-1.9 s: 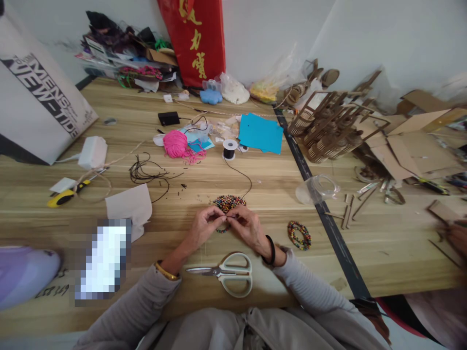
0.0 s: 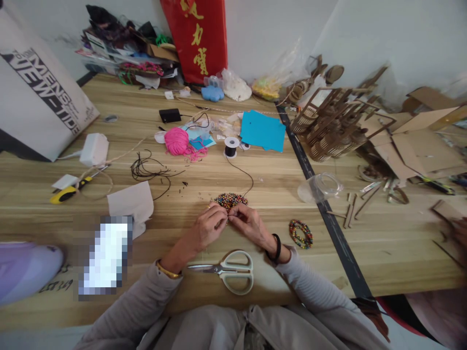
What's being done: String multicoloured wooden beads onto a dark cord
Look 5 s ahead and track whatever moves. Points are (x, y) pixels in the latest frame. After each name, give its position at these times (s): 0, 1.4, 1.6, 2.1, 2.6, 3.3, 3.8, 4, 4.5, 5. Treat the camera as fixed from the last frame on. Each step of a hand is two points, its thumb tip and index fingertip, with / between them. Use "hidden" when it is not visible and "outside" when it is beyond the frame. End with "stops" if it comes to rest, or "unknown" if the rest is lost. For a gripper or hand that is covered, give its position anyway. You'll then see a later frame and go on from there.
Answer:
left hand: (226, 218)/(228, 223) (228, 218)/(229, 219) (229, 217)/(229, 219) (228, 217)/(229, 221) (226, 217)/(227, 223) (227, 215)/(223, 215) stops

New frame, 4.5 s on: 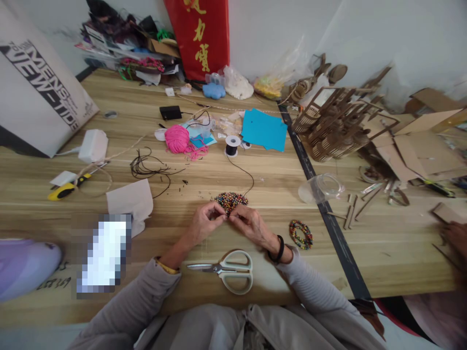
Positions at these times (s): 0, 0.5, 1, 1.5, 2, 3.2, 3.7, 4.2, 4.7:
right hand: (230, 218)/(231, 224) (229, 217)/(229, 214) (232, 215)/(229, 215) (231, 216)/(229, 217) (230, 222)/(231, 217) (232, 219)/(229, 222) (231, 219)/(228, 218) (231, 219)/(229, 222) (238, 211)/(231, 208)

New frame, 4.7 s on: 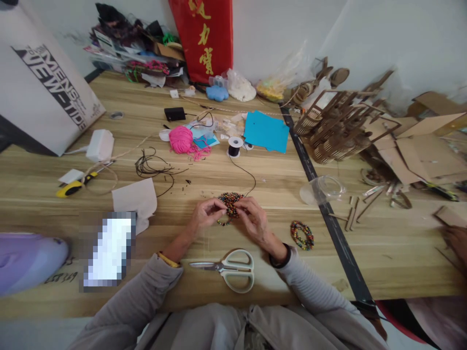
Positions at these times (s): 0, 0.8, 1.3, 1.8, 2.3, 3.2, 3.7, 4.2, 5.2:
multicoloured bead bracelet: (223, 217) (224, 223) (225, 223) (227, 220) (229, 227) (226, 221) (227, 220) (227, 222) (223, 221)
left hand: (229, 213)/(226, 212) (228, 217)/(227, 216) (229, 219)/(228, 218) (231, 220)/(229, 217) (234, 229)/(231, 227) (232, 219)/(228, 215) (233, 219)/(229, 217) (232, 220)/(229, 219) (229, 212)/(228, 216)
right hand: (240, 210)/(233, 207) (233, 212)/(233, 219) (235, 212)/(235, 220) (242, 206)/(240, 214) (243, 202)/(242, 210) (231, 223)/(230, 219) (233, 217)/(233, 220) (232, 220)/(232, 223) (233, 216)/(232, 217)

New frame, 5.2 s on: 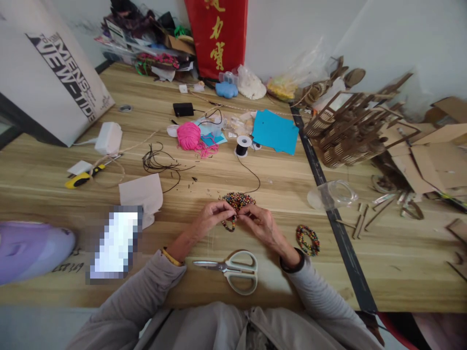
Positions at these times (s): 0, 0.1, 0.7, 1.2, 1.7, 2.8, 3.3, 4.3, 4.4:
multicoloured bead bracelet: (229, 222) (229, 223) (230, 226) (227, 233) (227, 233) (230, 230) (230, 223) stops
left hand: (236, 213)/(235, 216) (236, 213)/(234, 217) (239, 224)/(235, 224) (236, 228)/(233, 229) (237, 227)/(233, 228) (238, 224)/(235, 223) (237, 220)/(234, 217) stops
right hand: (240, 217)/(238, 218) (240, 216)/(239, 217) (249, 206)/(246, 218) (243, 211)/(247, 224) (246, 210)/(248, 223) (253, 204)/(254, 213) (256, 201)/(252, 205) (241, 217)/(242, 226) (241, 216)/(239, 221)

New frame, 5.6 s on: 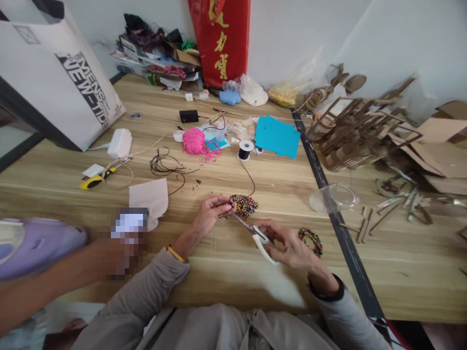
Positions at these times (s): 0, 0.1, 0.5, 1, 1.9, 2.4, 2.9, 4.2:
white-handled scissors: (256, 235) (257, 227) (252, 215) (247, 216) (246, 217) (243, 214) (245, 204) (248, 208)
left hand: (232, 207)/(230, 202) (232, 208)/(230, 202) (231, 206)/(229, 202) (231, 207)/(227, 203) (235, 210)/(231, 207) (231, 206)/(229, 204) (228, 203)/(226, 201) (240, 225)/(236, 220)
right hand: (263, 246)/(253, 227) (261, 240)/(253, 218) (253, 231)/(251, 207) (249, 231)/(247, 207) (248, 228)/(244, 209) (244, 223)/(240, 207) (242, 214)/(242, 197) (241, 216)/(244, 200)

